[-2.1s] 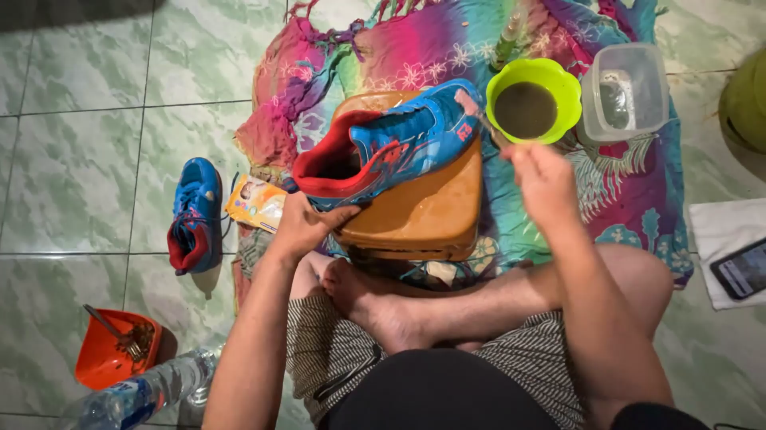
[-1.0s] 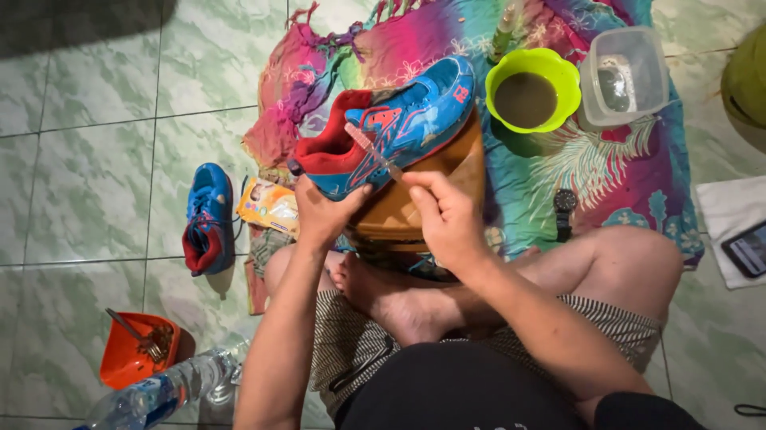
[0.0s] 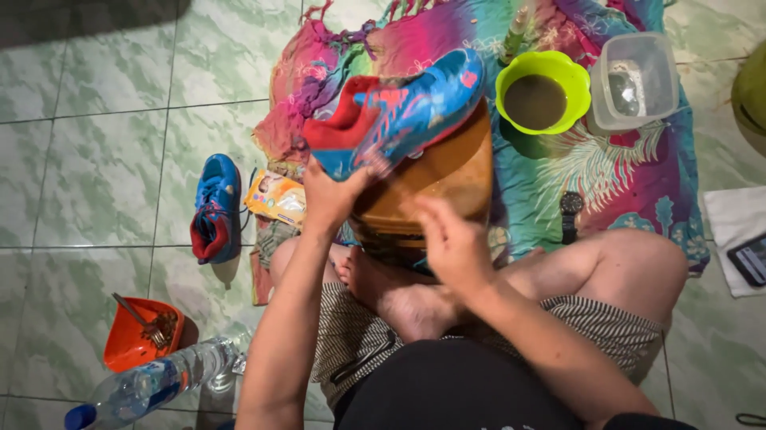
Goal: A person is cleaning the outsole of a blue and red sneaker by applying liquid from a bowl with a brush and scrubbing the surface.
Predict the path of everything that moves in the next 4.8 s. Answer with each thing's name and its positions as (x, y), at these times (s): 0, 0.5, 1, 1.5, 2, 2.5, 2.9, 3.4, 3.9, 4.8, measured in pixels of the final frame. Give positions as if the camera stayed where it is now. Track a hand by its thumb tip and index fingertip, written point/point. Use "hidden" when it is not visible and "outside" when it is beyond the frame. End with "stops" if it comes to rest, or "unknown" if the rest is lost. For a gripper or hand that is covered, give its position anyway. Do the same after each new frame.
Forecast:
blue and red sneaker without laces: (395, 117) (381, 106) (430, 139) (433, 137) (438, 137) (366, 92) (343, 68) (356, 57) (398, 47) (406, 40)
pink toothbrush: (397, 186) (436, 155) (664, 141) (638, 96) (661, 101) (645, 113) (647, 104) (647, 102) (526, 99) (415, 91)
left hand: (376, 172)/(342, 144) (361, 141)/(341, 163) (427, 239)/(372, 176) (351, 157)/(385, 156) (406, 187)/(403, 170) (379, 146)/(369, 134) (266, 75)/(311, 79) (340, 72)/(346, 42) (359, 60)/(357, 46) (373, 59)/(373, 50)
right hand: (422, 216)/(416, 202) (463, 192)/(456, 176) (656, 170)/(666, 157) (635, 112)/(647, 112) (669, 114)/(667, 105) (651, 127)/(660, 110) (654, 126)/(657, 109) (654, 125)/(655, 107) (548, 143)/(545, 127) (441, 105)/(431, 103)

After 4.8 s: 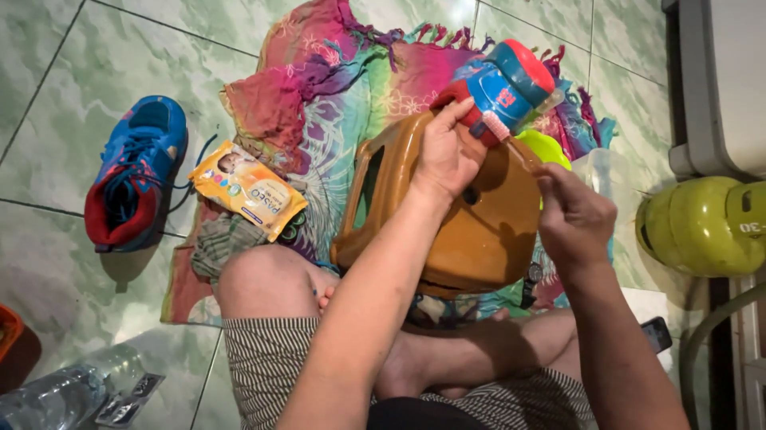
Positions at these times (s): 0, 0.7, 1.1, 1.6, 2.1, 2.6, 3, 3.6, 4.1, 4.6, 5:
blue and red sneaker without laces: (497, 90) (487, 98) (486, 107) (485, 104) (514, 109) (515, 112) (514, 110) (515, 110) (521, 116) stops
pink toothbrush: (517, 152) (538, 123) (546, 133) (512, 175) (526, 194) (542, 193) (538, 206) (540, 212) (578, 192) (557, 189) (560, 175)
left hand: (472, 95)/(475, 86) (461, 93)/(478, 84) (455, 104)/(450, 100) (440, 98)/(465, 93) (467, 104)/(501, 103) (494, 112)/(510, 109) (498, 113)/(505, 124) (492, 119)/(503, 131) (511, 127)/(510, 146) (472, 112)/(511, 130) (472, 106)/(516, 126)
right hand: (541, 177)/(533, 172) (562, 147)/(551, 136) (565, 155)/(549, 149) (538, 196)/(532, 192) (545, 230)/(543, 214) (557, 226)/(558, 207) (540, 252)/(548, 226) (550, 249)/(555, 232) (594, 230)/(591, 212) (573, 232)/(573, 207) (568, 200)/(568, 187)

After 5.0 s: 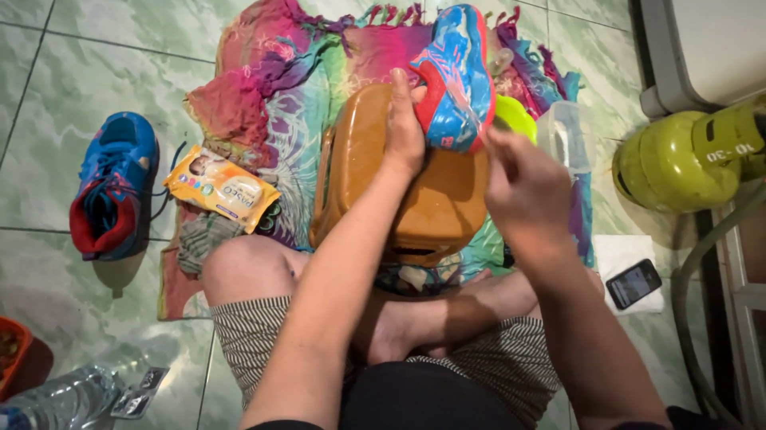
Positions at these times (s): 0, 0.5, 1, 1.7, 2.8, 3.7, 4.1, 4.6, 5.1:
blue and red sneaker without laces: (456, 79) (443, 77) (463, 85) (460, 92) (464, 83) (474, 99) stops
pink toothbrush: (479, 124) (449, 135) (463, 114) (461, 156) (487, 89) (525, 120) (503, 101) (487, 90) (504, 110)
left hand: (395, 75)/(447, 88) (371, 73)/(442, 60) (392, 79)/(464, 71) (389, 84)/(429, 84) (462, 134)/(467, 100) (470, 152)/(483, 117) (467, 153)/(482, 115) (468, 152)/(483, 120) (468, 150)/(479, 105)
right hand: (490, 146)/(488, 134) (471, 167)/(462, 152) (478, 142)/(469, 127) (484, 192)/(474, 172) (502, 112)/(495, 101) (550, 130)/(540, 122) (525, 110)/(513, 100) (512, 99)/(495, 94) (530, 110)/(514, 114)

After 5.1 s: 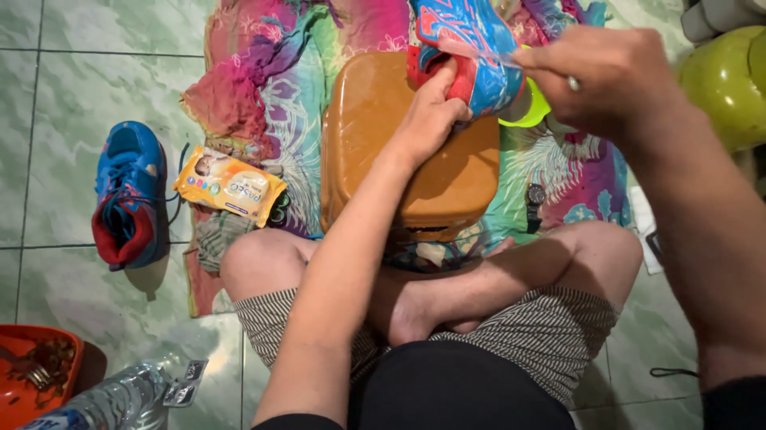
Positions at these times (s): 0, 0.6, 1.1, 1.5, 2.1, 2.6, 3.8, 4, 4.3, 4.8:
blue and red sneaker without laces: (467, 54) (465, 50) (461, 48) (460, 44) (409, 22) (409, 20) (418, 23) (425, 28) (421, 27) (411, 25)
pink toothbrush: (503, 60) (511, 76) (468, 30) (494, 53) (450, 120) (460, 87) (447, 93) (458, 86) (445, 81) (496, 111)
left hand: (467, 112)/(477, 58) (469, 113)/(482, 74) (467, 115)/(472, 90) (441, 58)/(471, 33) (363, 44)/(371, 19) (364, 39)/(383, 14) (345, 37)/(402, 3) (366, 36)/(420, 6) (348, 38)/(410, 2) (332, 38)/(390, 5)
right hand: (533, 56)/(515, 64) (548, 84)/(534, 81) (500, 30)/(484, 29) (522, 67)/(505, 58) (479, 146)/(470, 135) (490, 104)/(485, 100) (485, 113)/(467, 110) (495, 102)/(477, 104) (473, 104)/(463, 95) (516, 138)/(519, 128)

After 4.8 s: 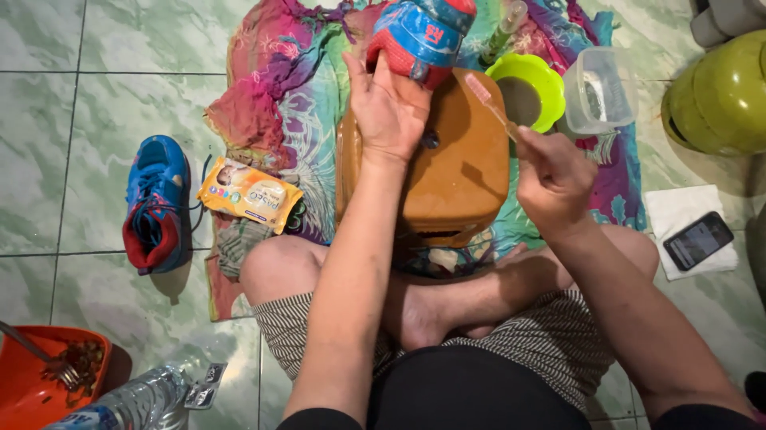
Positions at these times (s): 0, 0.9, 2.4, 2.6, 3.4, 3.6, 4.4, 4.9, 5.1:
blue and red sneaker without laces: (419, 39) (430, 33) (433, 94) (441, 94) (429, 89) (417, 93) (397, 76) (402, 74) (420, 80)
pink toothbrush: (502, 117) (448, 94) (481, 106) (453, 121) (593, 107) (587, 105) (614, 124) (626, 121) (639, 100)
left hand: (345, 53)/(399, 22) (369, 49)/(399, 29) (393, 156)/(387, 140) (409, 195)/(341, 116) (432, 174)/(367, 127) (417, 172)/(351, 133) (415, 139)/(329, 111) (412, 140)/(322, 113) (430, 154)/(339, 112)
right hand: (521, 143)/(524, 132) (480, 108)/(467, 105) (497, 129)/(494, 115) (473, 141)/(468, 129) (587, 111)/(613, 112) (573, 115)/(582, 108) (622, 139)/(626, 138) (632, 142)/(639, 134) (637, 131)/(651, 114)

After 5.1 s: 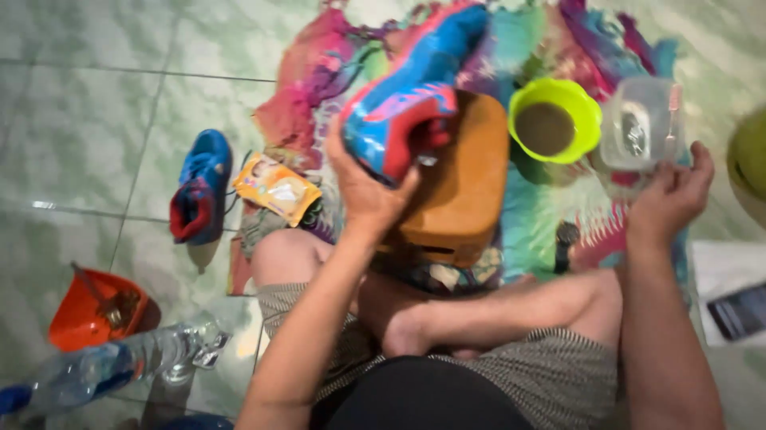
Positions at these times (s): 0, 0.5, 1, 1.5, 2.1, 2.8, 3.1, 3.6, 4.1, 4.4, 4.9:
blue and red sneaker without laces: (409, 96) (396, 106) (397, 105) (394, 111) (394, 113) (397, 106) stops
pink toothbrush: (671, 134) (434, 170) (441, 119) (419, 115) (416, 118) (436, 99) (439, 105) (476, 86) (450, 115) (462, 103) (468, 94)
left hand: (415, 164)/(333, 119) (400, 163)/(326, 119) (399, 171)/(326, 118) (402, 171)/(330, 118) (401, 176)/(333, 119) (400, 171)/(326, 119) (401, 172)/(327, 120) (394, 167)/(322, 120) (390, 164)/(319, 119) (395, 164)/(321, 118) (400, 168)/(327, 118)
right hand: (667, 167)/(683, 149) (455, 152)/(464, 155) (451, 93)/(459, 99) (429, 87)/(427, 92) (424, 94)/(426, 91) (450, 81)/(455, 83) (451, 93)/(454, 95) (500, 77)/(500, 78) (471, 103)/(472, 102) (486, 94)/(485, 93) (494, 81)/(493, 82)

